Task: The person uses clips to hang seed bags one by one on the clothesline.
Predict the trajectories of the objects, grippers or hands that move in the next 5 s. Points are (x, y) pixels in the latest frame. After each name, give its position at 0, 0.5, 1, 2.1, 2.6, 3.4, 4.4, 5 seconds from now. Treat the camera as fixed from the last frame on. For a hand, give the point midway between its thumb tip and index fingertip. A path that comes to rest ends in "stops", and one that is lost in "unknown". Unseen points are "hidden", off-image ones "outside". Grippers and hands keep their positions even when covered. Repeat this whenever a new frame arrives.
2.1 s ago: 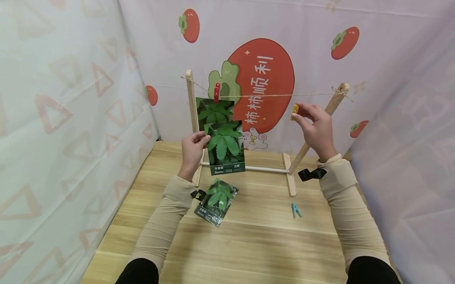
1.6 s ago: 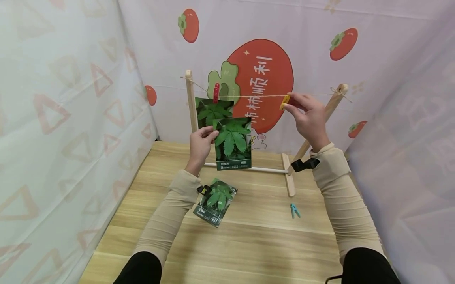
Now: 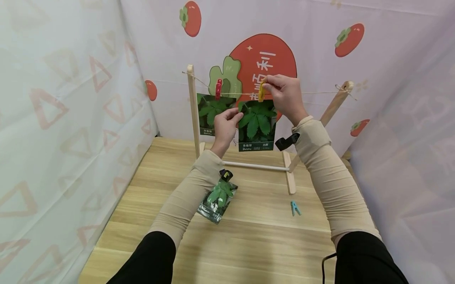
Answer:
left hand: (243, 110) (243, 107) (240, 109) (236, 117) (234, 126) (229, 142) (222, 165) (219, 176)
right hand: (262, 82) (261, 85) (262, 88) (280, 112) (276, 128) (277, 149) (284, 175) (288, 188)

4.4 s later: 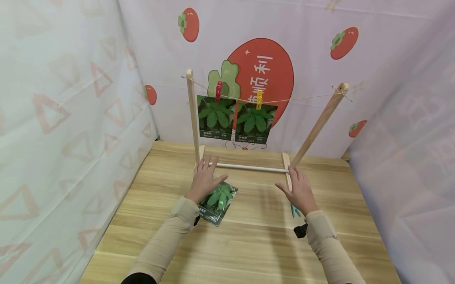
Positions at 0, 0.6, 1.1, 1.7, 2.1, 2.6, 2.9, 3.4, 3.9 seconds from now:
left hand: (222, 167) (219, 178) (218, 185) (217, 190) (218, 193) (219, 197) (218, 196) (213, 194) (210, 195)
right hand: (283, 175) (288, 189) (296, 197) (300, 206) (297, 210) (296, 210) (295, 211) (296, 212) (299, 212)

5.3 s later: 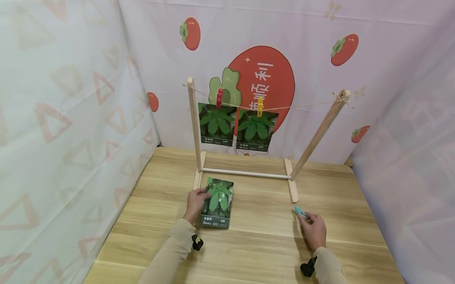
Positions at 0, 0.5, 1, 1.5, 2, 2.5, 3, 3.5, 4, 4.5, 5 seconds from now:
green seed bag: (217, 204) (218, 200) (219, 194) (222, 189) (222, 183) (224, 178) (225, 170) (230, 162) (239, 154) (244, 150) (255, 148)
blue clip: (301, 213) (302, 209) (308, 199) (305, 192) (307, 183) (308, 174) (312, 168) (314, 158) (315, 148) (318, 138) (318, 122)
left hand: (208, 193) (208, 190) (210, 184) (212, 180) (212, 175) (214, 168) (215, 161) (218, 154) (226, 146) (231, 141) (242, 141)
right hand: (304, 216) (305, 211) (313, 201) (310, 193) (312, 184) (314, 176) (318, 167) (321, 157) (322, 146) (324, 136) (323, 119)

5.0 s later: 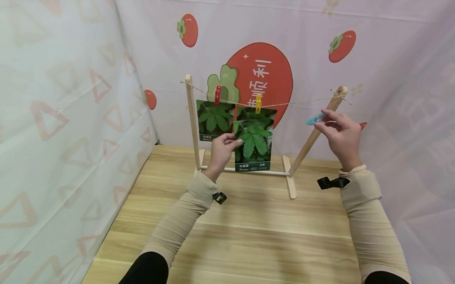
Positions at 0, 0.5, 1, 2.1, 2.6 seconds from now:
green seed bag: (254, 145) (262, 145) (271, 145) (296, 133) (297, 132)
blue clip: (316, 119) (312, 103) (309, 94) (302, 102) (304, 103)
left hand: (240, 138) (249, 138) (258, 138) (285, 125) (286, 125)
right hand: (321, 116) (317, 99) (314, 89) (303, 97) (304, 98)

